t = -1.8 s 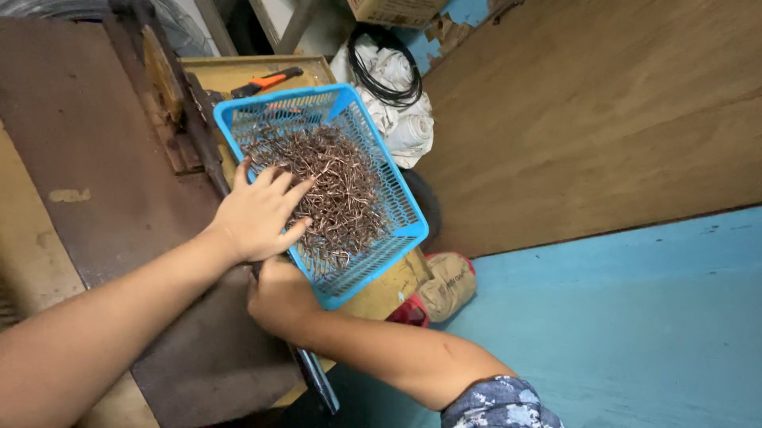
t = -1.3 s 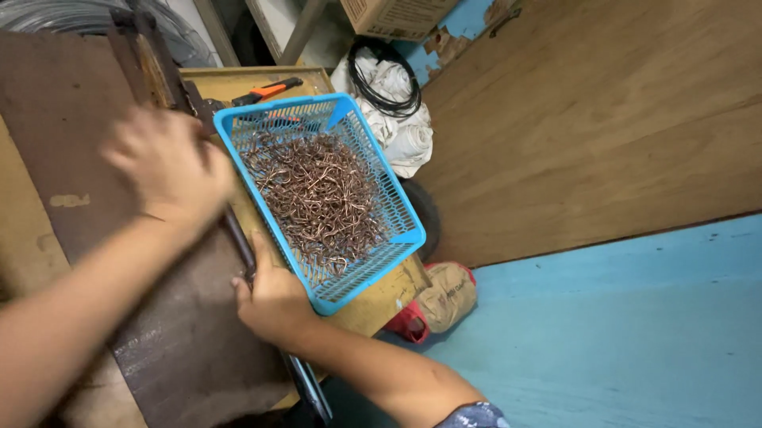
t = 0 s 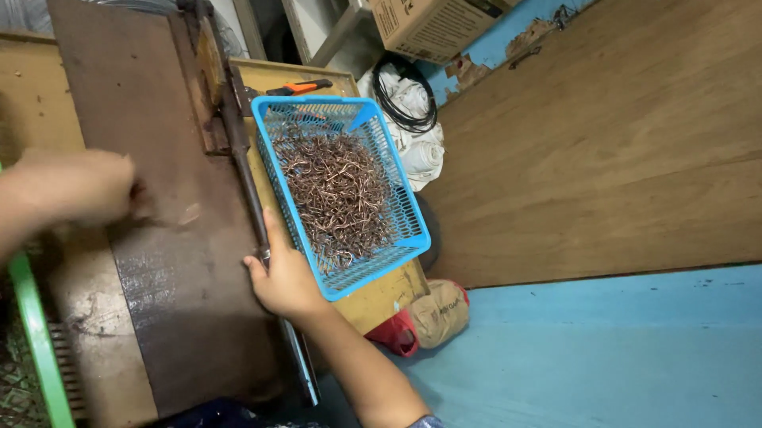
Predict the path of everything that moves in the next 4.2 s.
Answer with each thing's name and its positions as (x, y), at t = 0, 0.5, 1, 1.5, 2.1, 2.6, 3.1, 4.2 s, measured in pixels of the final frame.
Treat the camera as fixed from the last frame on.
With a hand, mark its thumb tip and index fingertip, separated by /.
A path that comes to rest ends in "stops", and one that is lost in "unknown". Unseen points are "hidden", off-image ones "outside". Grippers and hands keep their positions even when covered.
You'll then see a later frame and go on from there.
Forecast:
long metal lever handle: (255, 210) (251, 212) (262, 216) (261, 207) (263, 211) (263, 208) (261, 208) (273, 173)
short copper wire piece: hidden hidden hidden hidden hidden hidden outside (186, 104)
left hand: (145, 201)/(131, 218) (71, 186)/(46, 120) outside outside outside outside outside (158, 112)/(170, 108)
right hand: (254, 264)/(272, 209) (246, 268)/(263, 214) (265, 272)/(278, 220) (264, 267)/(275, 214) (267, 268)/(277, 217) (267, 267)/(277, 218) (264, 269)/(275, 219) (278, 235)/(291, 177)

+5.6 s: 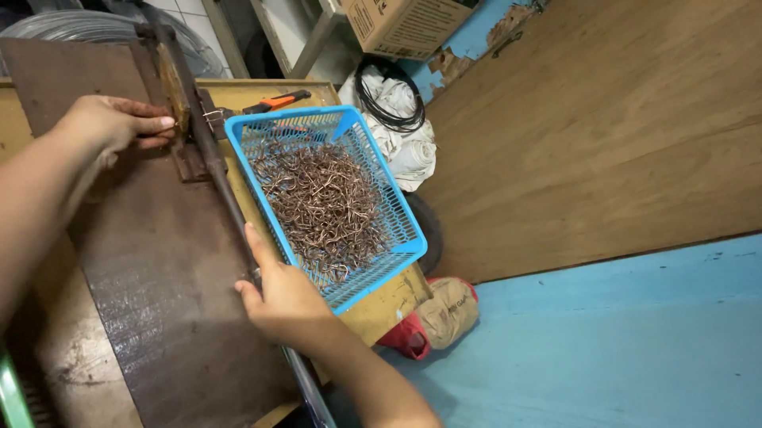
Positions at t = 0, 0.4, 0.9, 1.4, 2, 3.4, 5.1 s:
long metal lever handle: (236, 220) (238, 219) (246, 231) (245, 234) (240, 232) (235, 213) (242, 235)
left hand: (164, 122)/(164, 123) (155, 113)/(129, 111) (314, 216)/(304, 173) (313, 216)/(310, 182) (304, 213)/(307, 173) (155, 125)/(157, 115) unknown
right hand: (248, 290)/(253, 229) (248, 287)/(253, 225) (235, 289)/(257, 267) (247, 288)/(261, 261) (251, 279)/(261, 254) (248, 287)/(256, 224) (243, 295)/(255, 234)

